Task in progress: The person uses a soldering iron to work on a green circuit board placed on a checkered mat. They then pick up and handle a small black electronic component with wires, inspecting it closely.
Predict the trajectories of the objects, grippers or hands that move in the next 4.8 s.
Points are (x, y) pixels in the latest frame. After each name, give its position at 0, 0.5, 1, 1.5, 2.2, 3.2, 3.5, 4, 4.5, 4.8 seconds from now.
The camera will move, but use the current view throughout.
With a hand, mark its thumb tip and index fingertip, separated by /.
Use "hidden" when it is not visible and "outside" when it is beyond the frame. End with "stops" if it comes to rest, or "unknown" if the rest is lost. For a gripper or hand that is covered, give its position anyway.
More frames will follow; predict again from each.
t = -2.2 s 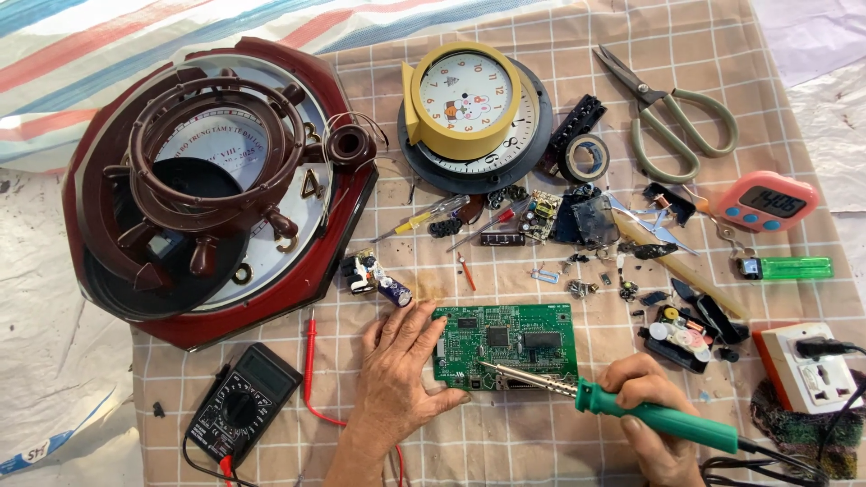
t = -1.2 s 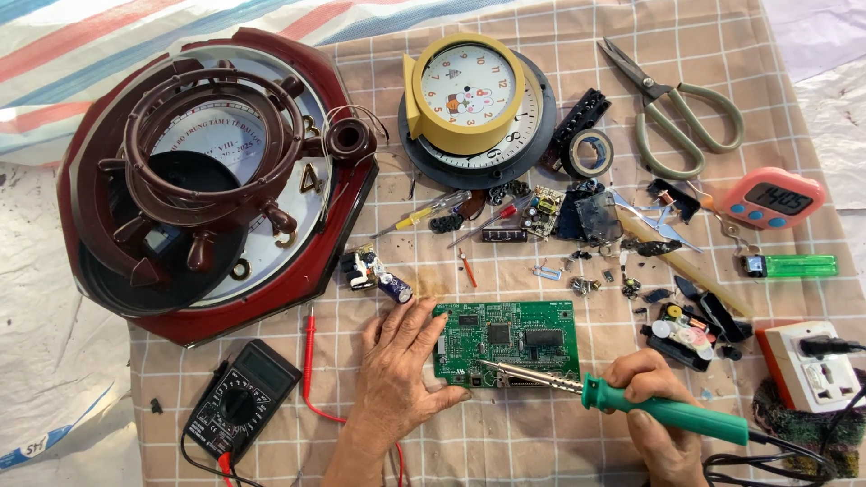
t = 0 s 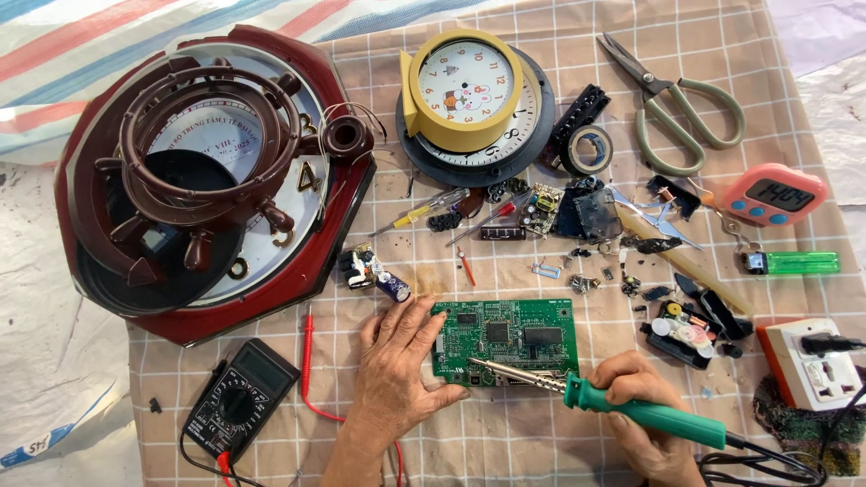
green-handled soldering iron: (605, 400) (595, 397) (597, 397) (592, 395) (600, 396) (588, 408) (580, 413) (563, 418) (574, 416) (576, 416)
right hand: (613, 413)/(609, 405) (603, 408)/(602, 403) (604, 409)/(602, 403) (598, 409)/(596, 402) (606, 408)/(605, 399) (589, 426)/(586, 412) (583, 431)/(581, 416) (562, 436)/(562, 431) (578, 430)/(574, 427) (576, 430)/(574, 427)

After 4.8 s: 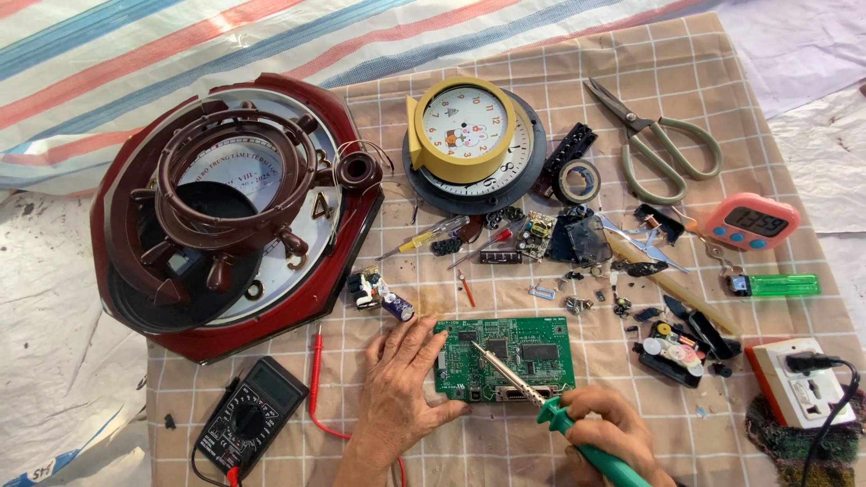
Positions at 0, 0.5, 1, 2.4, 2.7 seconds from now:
green-handled soldering iron: (570, 429) (649, 424) (634, 420) (656, 417) (648, 414)
right hand: (570, 443)/(568, 440) (644, 427)/(648, 423) (629, 425)/(633, 420) (658, 421)/(656, 411) (634, 410)/(636, 405)

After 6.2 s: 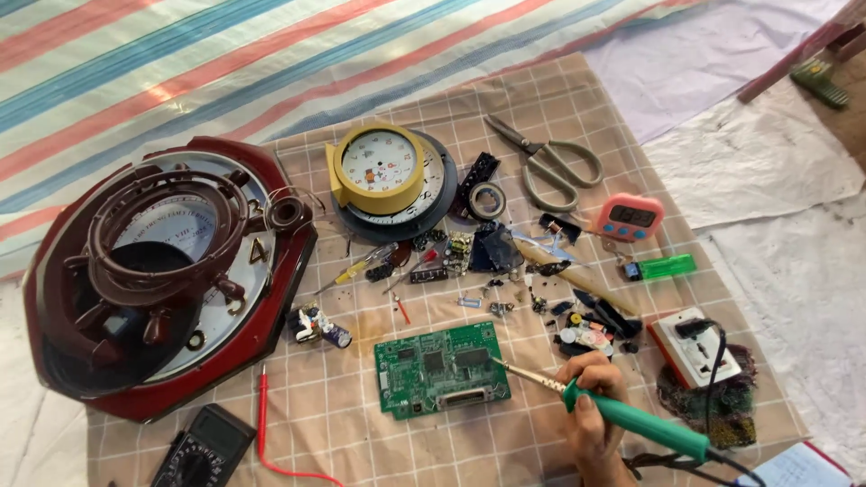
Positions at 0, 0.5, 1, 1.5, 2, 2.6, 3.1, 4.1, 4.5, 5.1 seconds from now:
green-handled soldering iron: (604, 405) (599, 400) (596, 394) (588, 402) (583, 411) (567, 414) (546, 417) (564, 418) stops
right hand: (583, 395)/(582, 389) (580, 390)/(579, 384) (579, 386)/(577, 378) (571, 394)/(569, 385) (568, 402)/(567, 397) (549, 408)/(550, 403) (526, 417)/(525, 413) (545, 411)/(547, 411) stops

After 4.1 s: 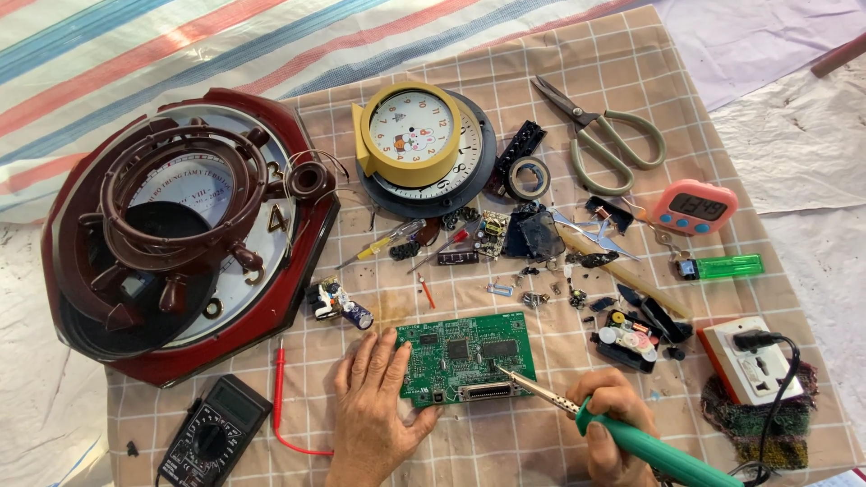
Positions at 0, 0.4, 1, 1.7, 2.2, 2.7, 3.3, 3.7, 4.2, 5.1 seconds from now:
green-handled soldering iron: (613, 429) (613, 431) (617, 429) (598, 431) (600, 432) (647, 431) (641, 428) (637, 427) (643, 428) (627, 453)
right hand: (592, 420)/(591, 418) (593, 424)/(590, 420) (593, 421)/(589, 417) (575, 426)/(569, 417) (575, 427)/(572, 419) (631, 425)/(625, 413) (624, 420)/(618, 412) (621, 421)/(616, 410) (628, 423)/(622, 414) (608, 446)/(594, 431)

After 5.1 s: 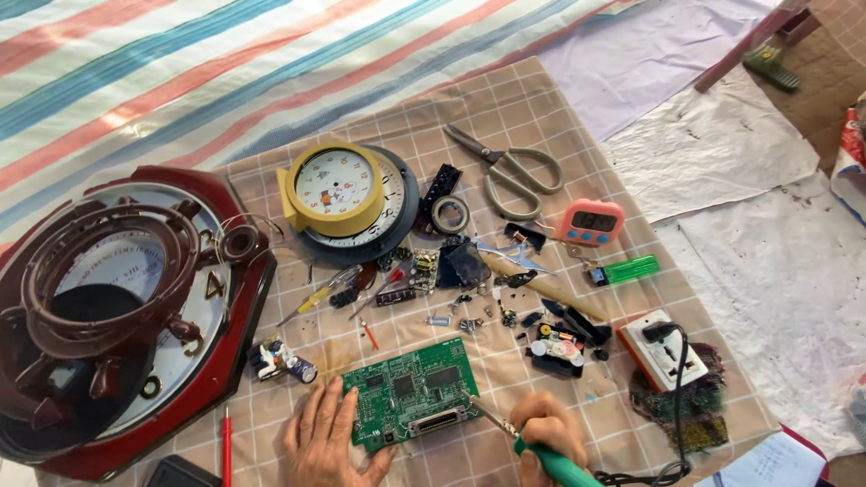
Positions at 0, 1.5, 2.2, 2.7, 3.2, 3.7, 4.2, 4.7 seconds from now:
green-handled soldering iron: (541, 456) (550, 421) (585, 420) (572, 310) stops
large green circuit board: (410, 394) (410, 394) (410, 394) (410, 394) (410, 394) (408, 386) (410, 367) (403, 362)
left hand: (389, 444)/(352, 389) (388, 441)/(349, 387) (388, 442)/(347, 388) (388, 446)/(347, 391) (382, 442)/(348, 387) (370, 437)/(348, 400) (261, 391)/(247, 373) (260, 376)/(222, 340)
right hand: (527, 453)/(521, 442) (532, 413)/(531, 407) (572, 413)/(570, 402) (556, 315)/(545, 296) (491, 381)/(478, 349) (462, 427)/(444, 400) (443, 404)/(441, 378) (445, 381)/(439, 364)

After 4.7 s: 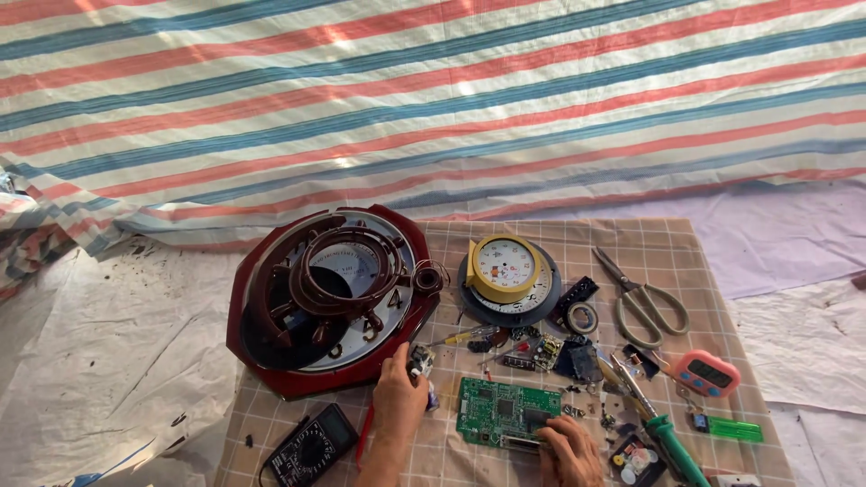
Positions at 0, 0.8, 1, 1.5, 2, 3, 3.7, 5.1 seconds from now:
small electronic component with capacitor and wires: (421, 368) (529, 387) (530, 386) (524, 382) (523, 384) (532, 358) stops
left hand: (419, 377)/(403, 342) (508, 383)/(510, 370) (505, 383)/(508, 370) (506, 388)/(512, 375) (513, 386)/(515, 387) (522, 362)/(527, 369) (516, 358)/(521, 365) (518, 367)/(518, 357)
right hand: (539, 445)/(538, 429) (541, 393)/(534, 384) (544, 390)/(531, 382) (526, 399)/(516, 386) (525, 399)/(520, 396) (531, 373)/(526, 375) (530, 366)/(522, 373) (555, 368)/(534, 352)

